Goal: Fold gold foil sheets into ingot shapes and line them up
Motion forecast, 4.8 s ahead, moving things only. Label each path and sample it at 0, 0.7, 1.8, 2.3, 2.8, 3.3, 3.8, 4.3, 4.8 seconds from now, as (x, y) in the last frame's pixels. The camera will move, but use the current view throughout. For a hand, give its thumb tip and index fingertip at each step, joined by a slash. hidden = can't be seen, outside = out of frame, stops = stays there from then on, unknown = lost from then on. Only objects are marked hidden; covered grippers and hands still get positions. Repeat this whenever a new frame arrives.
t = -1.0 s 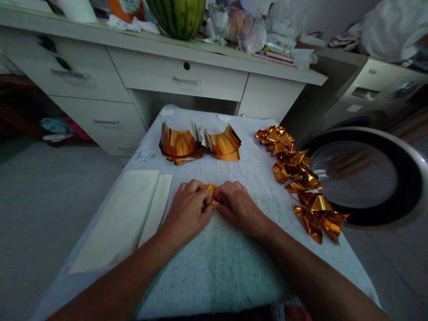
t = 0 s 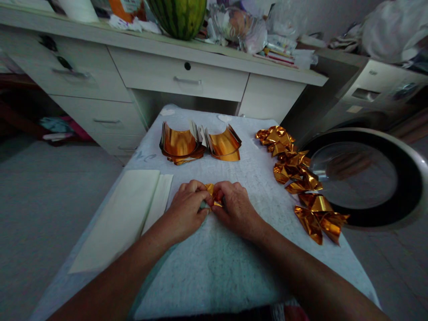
left hand: (205, 209)/(212, 207) (204, 209)/(212, 207) (196, 210)/(211, 205) (196, 210)/(212, 200) (194, 205)/(209, 189) (195, 199)/(200, 202) (196, 202)/(201, 205) (201, 197)/(203, 201) (205, 200)/(205, 204)
right hand: (214, 204)/(213, 197) (228, 210)/(217, 198) (217, 208)/(213, 208) (219, 207)/(216, 207) (222, 203)/(220, 207) (227, 206)/(221, 208) (227, 205)/(220, 207) (224, 205)/(222, 206) (225, 202)/(221, 203)

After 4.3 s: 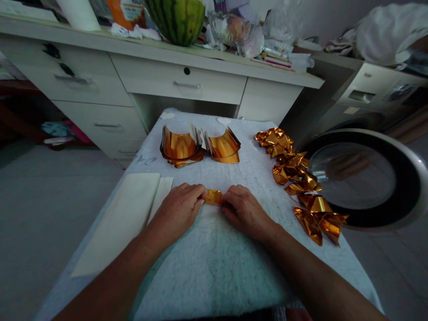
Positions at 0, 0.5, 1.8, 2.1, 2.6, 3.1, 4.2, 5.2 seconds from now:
right hand: (225, 207)/(222, 207) (226, 203)/(221, 205) (225, 196)/(228, 203) (225, 197)/(228, 203) (226, 198)/(229, 203) (226, 197)/(229, 201) (217, 200)/(218, 201) (208, 201)/(217, 200)

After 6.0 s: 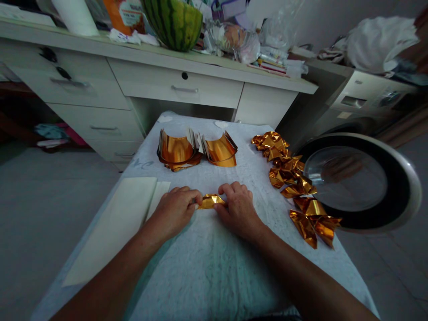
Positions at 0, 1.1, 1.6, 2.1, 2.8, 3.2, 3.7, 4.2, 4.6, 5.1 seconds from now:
left hand: (195, 204)/(201, 207) (207, 209)/(199, 207) (209, 206)/(198, 207) (197, 205)/(198, 206) (198, 209)/(208, 203) (207, 203)/(212, 199) (207, 205)/(213, 199) (205, 199)/(213, 196) (209, 199)/(216, 198) (206, 196)/(213, 195)
right hand: (216, 204)/(218, 195) (231, 203)/(227, 192) (215, 203)/(214, 201) (225, 203)/(221, 196) (222, 209)/(218, 202) (221, 203)/(219, 202) (222, 202)/(221, 203) (226, 203)/(220, 200) (226, 198)/(223, 202) (225, 202)/(223, 202)

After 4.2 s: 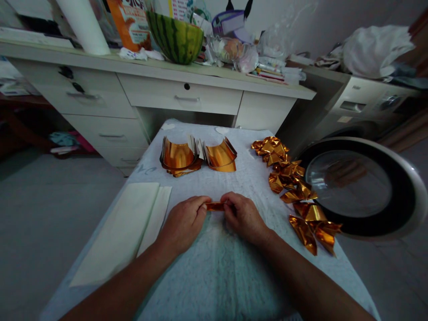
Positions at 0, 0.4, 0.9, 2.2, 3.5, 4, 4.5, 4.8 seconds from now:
right hand: (226, 208)/(220, 205) (226, 203)/(223, 207) (225, 207)/(223, 206) (219, 209)/(213, 196) (223, 206)/(221, 199) (222, 209)/(218, 203) (225, 205)/(223, 196) (225, 205)/(225, 198)

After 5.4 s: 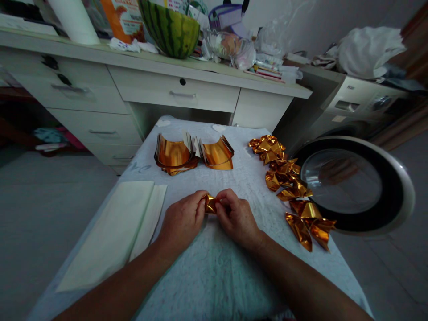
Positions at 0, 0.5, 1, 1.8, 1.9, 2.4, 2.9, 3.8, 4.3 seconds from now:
folded gold foil ingot: (211, 204) (213, 203) (214, 204) (288, 164) (295, 160) (289, 168) stops
left hand: (203, 201)/(209, 199) (206, 200)/(212, 199) (204, 203)/(212, 200) (210, 201)/(207, 187) (210, 201)/(208, 187) (209, 203)/(208, 189) (207, 207)/(212, 202) stops
right hand: (218, 206)/(215, 203) (221, 203)/(218, 198) (223, 203)/(222, 201) (297, 169)/(298, 166) (303, 169)/(306, 168) (268, 173)/(266, 172) (239, 187)/(236, 187) stops

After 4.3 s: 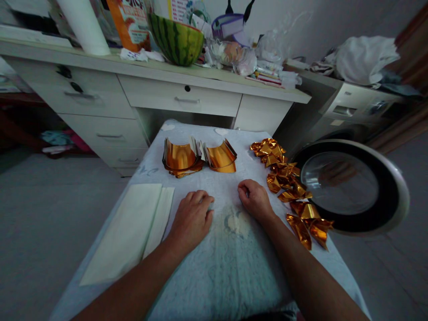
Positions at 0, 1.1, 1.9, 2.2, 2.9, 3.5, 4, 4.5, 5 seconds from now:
gold foil sheet: (220, 155) (220, 155) (220, 155) (220, 153) (220, 153) (220, 153) (219, 157) (217, 189) (217, 194)
left hand: (211, 210)/(216, 203) (211, 211)/(216, 203) (211, 211)/(216, 203) (211, 211)/(216, 202) (210, 211)/(216, 203) (210, 211)/(216, 203) (212, 209)/(216, 202) (198, 190)/(201, 186) (206, 199)/(208, 202)
right hand: (241, 190)/(239, 191) (240, 191)/(238, 191) (222, 174)/(221, 172) (213, 168)/(212, 163) (213, 168)/(214, 169) (217, 165)/(214, 165) (231, 167)/(226, 164) (238, 185)/(238, 181) (238, 185)/(233, 182)

